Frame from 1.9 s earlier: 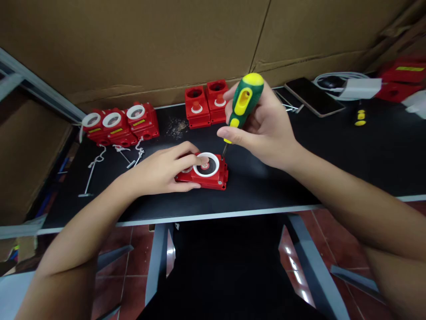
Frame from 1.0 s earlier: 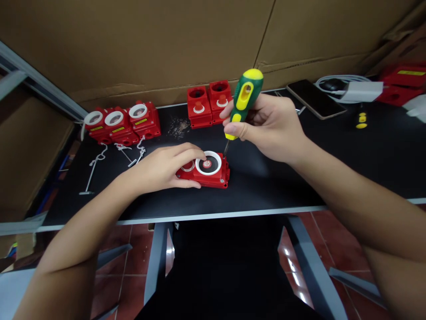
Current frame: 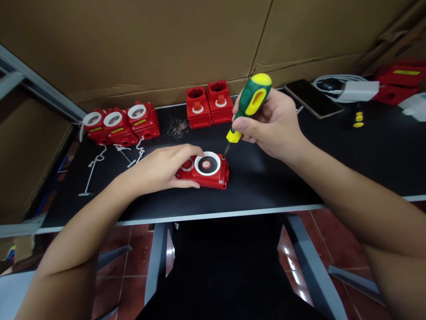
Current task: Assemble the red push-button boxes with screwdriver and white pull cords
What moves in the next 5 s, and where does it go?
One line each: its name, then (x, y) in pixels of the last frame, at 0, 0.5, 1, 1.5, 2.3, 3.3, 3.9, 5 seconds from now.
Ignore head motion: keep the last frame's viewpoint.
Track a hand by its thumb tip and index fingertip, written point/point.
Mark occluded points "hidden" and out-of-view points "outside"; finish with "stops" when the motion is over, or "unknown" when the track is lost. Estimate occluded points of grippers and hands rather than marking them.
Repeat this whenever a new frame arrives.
green and yellow screwdriver: (246, 108) (239, 110) (244, 112) (238, 112) (243, 112) (245, 113) (235, 112) (239, 107)
left hand: (202, 186)/(201, 158) (202, 188)/(201, 158) (202, 186)/(201, 158) (201, 186)/(201, 158) (189, 180)/(200, 158) (186, 177)/(207, 165) (189, 180)/(207, 169) (192, 179)/(207, 166)
right hand: (225, 127)/(234, 112) (233, 128)/(225, 124) (220, 143)/(238, 118) (228, 138)/(224, 109) (221, 143)/(228, 120) (220, 141)/(227, 123) (229, 132)/(223, 112) (227, 132)/(223, 112)

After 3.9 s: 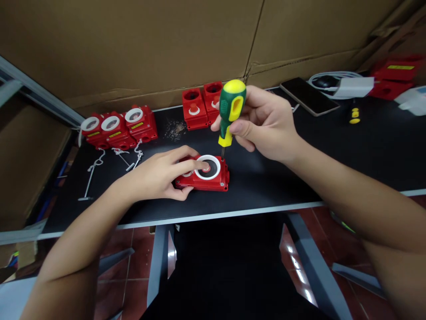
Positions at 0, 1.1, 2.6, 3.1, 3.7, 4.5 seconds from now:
green and yellow screwdriver: (230, 113) (233, 108) (227, 105) (236, 106) (234, 109) (233, 113)
right hand: (223, 133)/(218, 113) (222, 132)/(218, 113) (216, 130)/(224, 106) (212, 139)/(211, 123) (212, 142)/(216, 123) (211, 148)/(216, 131)

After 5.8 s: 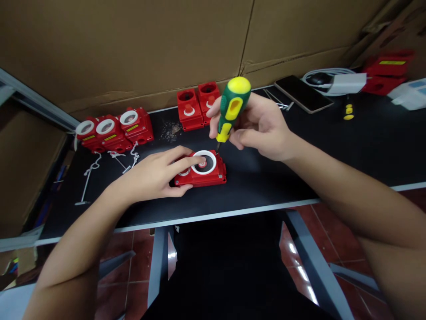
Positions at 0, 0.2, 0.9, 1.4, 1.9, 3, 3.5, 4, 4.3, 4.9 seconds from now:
green and yellow screwdriver: (231, 109) (230, 111) (232, 106) (233, 101) (227, 96) (223, 146) (249, 112) (288, 61) (278, 74) (252, 124)
right hand: (216, 143)/(212, 125) (207, 147)/(211, 129) (207, 134)/(214, 121) (218, 115)/(216, 106) (221, 111)/(219, 106) (218, 155)/(216, 152) unknown

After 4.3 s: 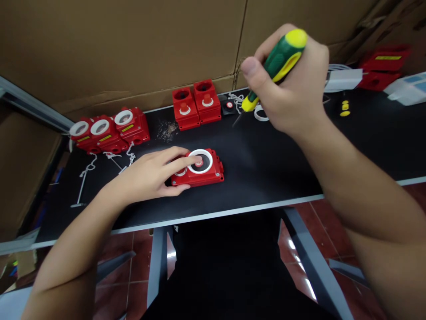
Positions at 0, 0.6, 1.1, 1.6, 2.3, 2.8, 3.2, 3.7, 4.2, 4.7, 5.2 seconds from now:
green and yellow screwdriver: (272, 71) (245, 122) (247, 124) (232, 130) (233, 126) (243, 134) (233, 135) (230, 130) (227, 132) (228, 130) (221, 130)
right hand: (233, 63)/(259, 78) (208, 135)/(231, 136) (214, 133)/(228, 138) (210, 176)/(214, 139) (215, 158)/(210, 137) (216, 183)/(219, 142) (218, 177)/(219, 138) (209, 172)/(219, 141) (216, 169)/(202, 141) (220, 153)/(221, 127) (231, 130)/(202, 133)

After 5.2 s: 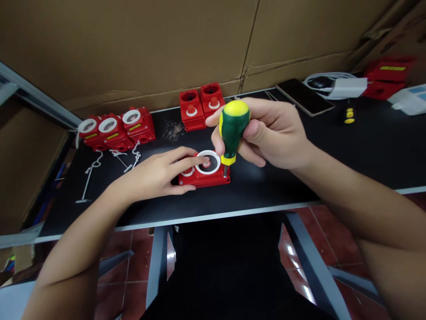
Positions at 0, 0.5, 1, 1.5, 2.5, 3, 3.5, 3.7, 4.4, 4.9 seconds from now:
green and yellow screwdriver: (232, 132) (243, 132) (238, 128) (244, 132) (237, 121) (242, 129) (237, 127) (240, 128) (237, 126) (231, 134)
red push-button box with white ring: (204, 170) (201, 168) (208, 178) (203, 169) stops
left hand: (193, 184)/(204, 164) (190, 181)/(202, 160) (197, 190)/(210, 169) (191, 182)/(203, 161) (192, 182)/(201, 156) (193, 183)/(202, 160) stops
right hand: (244, 132)/(212, 134) (229, 162)/(231, 137) (254, 127)/(210, 117) (245, 151)/(239, 126) (232, 125)/(234, 116) (234, 146)/(235, 120) (249, 110)/(223, 136) (244, 135)/(228, 124) (246, 126)/(225, 126) (245, 129)/(227, 130)

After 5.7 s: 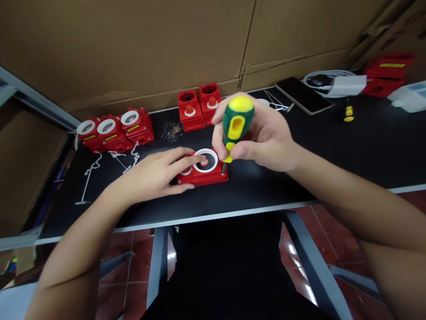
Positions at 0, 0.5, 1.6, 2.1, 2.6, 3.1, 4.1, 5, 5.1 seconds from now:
green and yellow screwdriver: (234, 128) (231, 129) (231, 135) (226, 133) (235, 130) (227, 130) (231, 132) (228, 130) (216, 128)
right hand: (225, 157)/(212, 135) (221, 150)/(209, 138) (213, 172)/(216, 145) (217, 160)/(212, 142) (210, 173)/(214, 140) (214, 170)/(208, 140) (214, 172)/(215, 133) (212, 170)/(211, 132) (216, 160)/(211, 129)

